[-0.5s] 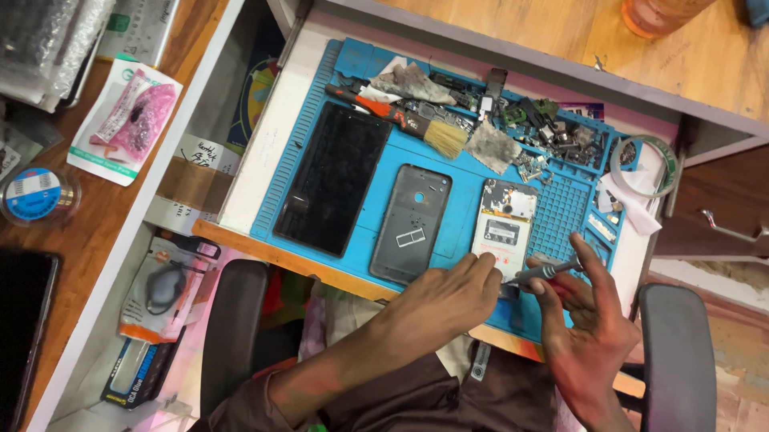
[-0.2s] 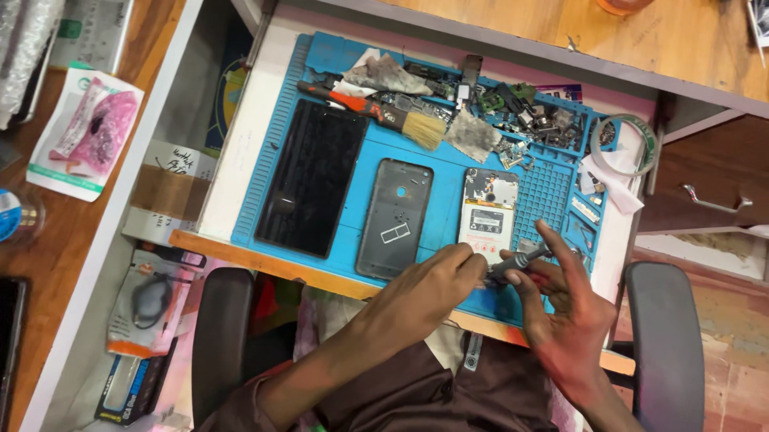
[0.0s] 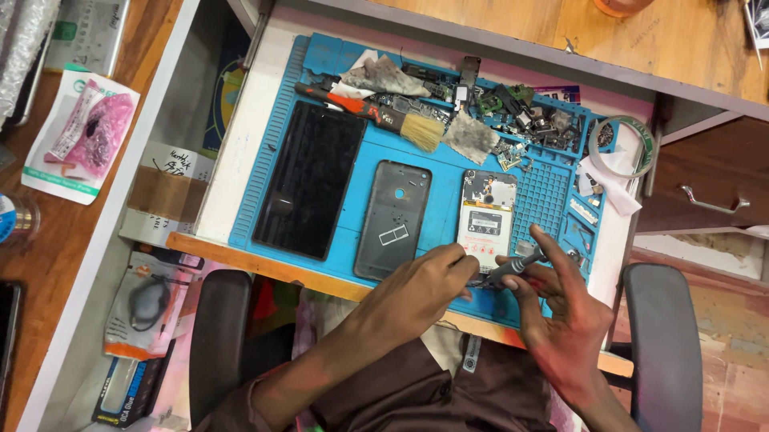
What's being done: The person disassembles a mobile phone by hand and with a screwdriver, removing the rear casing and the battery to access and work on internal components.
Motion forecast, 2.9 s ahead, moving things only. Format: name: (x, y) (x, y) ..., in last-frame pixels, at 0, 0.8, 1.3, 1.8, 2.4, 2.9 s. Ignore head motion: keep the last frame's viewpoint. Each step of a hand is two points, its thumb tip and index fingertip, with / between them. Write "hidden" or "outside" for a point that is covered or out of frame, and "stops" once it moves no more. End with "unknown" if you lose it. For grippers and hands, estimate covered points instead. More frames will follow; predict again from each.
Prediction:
gray precision screwdriver: (513, 266) (509, 270) (492, 286) (497, 284) (513, 269) (503, 263)
left hand: (460, 286)/(468, 273) (464, 289)/(466, 276) (465, 290)/(465, 273) (471, 295)/(464, 275) (472, 292)/(462, 283) (412, 215)/(397, 209)
right hand: (513, 279)/(539, 228) (511, 281)/(537, 233) (522, 290)/(507, 267) (527, 287)/(518, 258) (520, 277)/(555, 231) (495, 274)/(522, 228)

